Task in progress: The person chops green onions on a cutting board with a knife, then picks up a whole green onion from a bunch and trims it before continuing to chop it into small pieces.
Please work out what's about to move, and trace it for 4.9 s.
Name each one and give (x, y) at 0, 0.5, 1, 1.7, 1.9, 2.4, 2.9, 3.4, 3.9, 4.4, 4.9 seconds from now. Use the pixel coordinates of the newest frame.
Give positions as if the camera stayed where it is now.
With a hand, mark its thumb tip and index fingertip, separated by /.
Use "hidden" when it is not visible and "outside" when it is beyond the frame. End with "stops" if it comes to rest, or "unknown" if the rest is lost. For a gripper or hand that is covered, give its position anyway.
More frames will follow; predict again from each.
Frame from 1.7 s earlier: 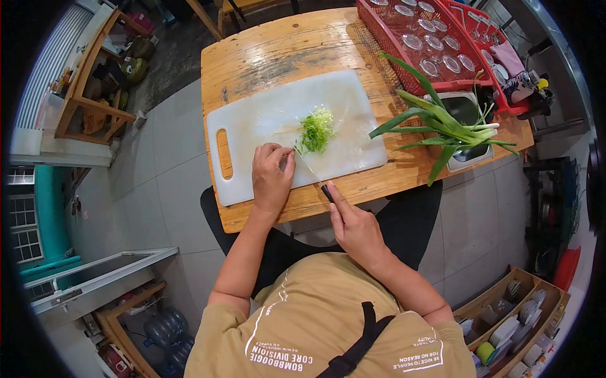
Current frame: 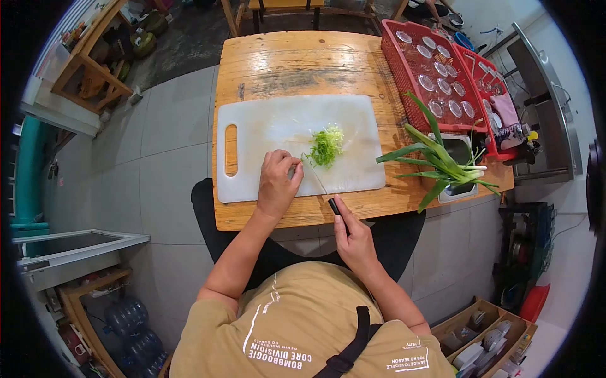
right hand: (335, 216)/(336, 191) (329, 219)/(329, 194) (324, 216)/(326, 187) (333, 217)/(335, 190) (329, 219)/(330, 193) (328, 220)/(329, 193) (328, 219)/(329, 193) (323, 218)/(326, 190) (330, 218)/(332, 191) (329, 218)/(329, 192) (322, 217)/(323, 188)

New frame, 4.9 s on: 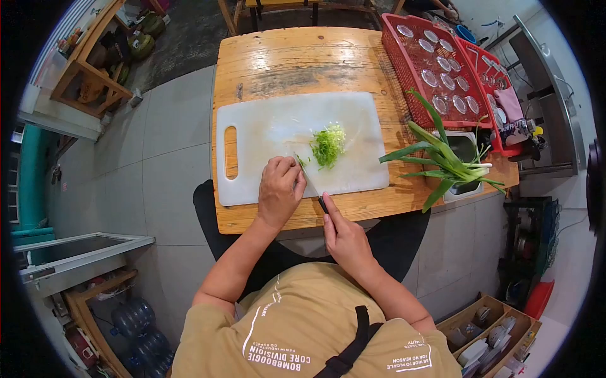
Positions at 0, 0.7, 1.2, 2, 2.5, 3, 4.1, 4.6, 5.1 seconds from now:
black-handled kitchen knife: (317, 194) (322, 191) (322, 195) (319, 195) (318, 195) (347, 181) (352, 190) (344, 184) (354, 188)
left hand: (301, 173)/(299, 167) (300, 173)/(299, 166) (299, 173)/(298, 166) (301, 172)/(301, 167) (301, 173)/(300, 169) (312, 160)/(315, 150) (306, 151)/(320, 139) (322, 181)/(344, 174) (307, 152)/(323, 138)
right hand: (325, 219)/(325, 190) (327, 215)/(329, 187) (332, 216)/(331, 192) (327, 219)/(329, 191) (323, 221)/(330, 191) (350, 208)/(356, 182) (355, 214)/(369, 186) (348, 207)/(362, 178) (359, 210)/(363, 191)

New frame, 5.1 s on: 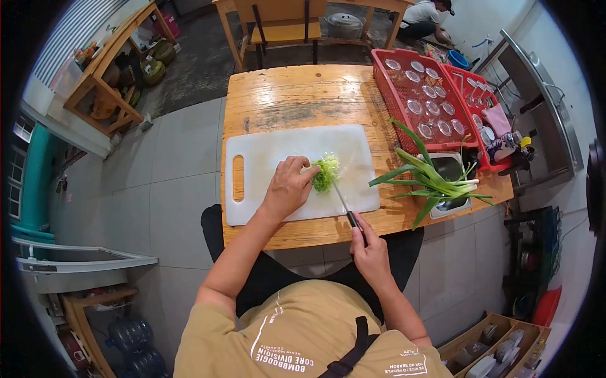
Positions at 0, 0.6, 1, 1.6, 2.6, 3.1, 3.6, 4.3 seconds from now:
black-handled kitchen knife: (347, 209) (347, 208) (358, 187) (359, 201) (356, 201) (350, 188) (351, 184) (354, 181)
whole green onion with thick stalk: (436, 182) (436, 182) (436, 182) (436, 182) (450, 153) (415, 104) (323, 113) (281, 148)
left hand: (306, 179)/(319, 166) (312, 179)/(321, 166) (316, 178)/(318, 165) (398, 172)/(406, 161) (471, 156)/(474, 141) (446, 103)/(449, 84) (335, 95)/(335, 76) (275, 136)/(283, 125)
right hand: (351, 229)/(355, 212) (361, 222)/(345, 221) (362, 206)/(369, 195) (354, 205)/(363, 192) (352, 207)/(363, 193) (352, 206)/(362, 191) (351, 203)/(359, 191) (353, 201)/(362, 187)

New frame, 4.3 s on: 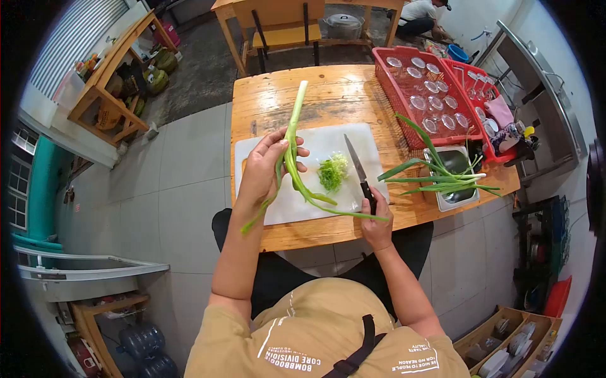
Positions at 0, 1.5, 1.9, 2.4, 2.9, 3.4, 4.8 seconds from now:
black-handled kitchen knife: (363, 179) (367, 180) (365, 199) (339, 210) (333, 210) (331, 209) (331, 204)
whole green onion with thick stalk: (290, 149) (256, 182) (262, 187) (273, 208) stops
left hand: (283, 137)/(291, 126) (295, 168)/(292, 155) (303, 175)/(302, 170) (316, 191)/(313, 187) stops
right hand: (362, 198)/(370, 184) (368, 199)/(373, 185) (369, 215)/(372, 198) (345, 232)/(345, 208) (340, 234)/(340, 208) (338, 234)/(336, 210) (337, 230)/(338, 202)

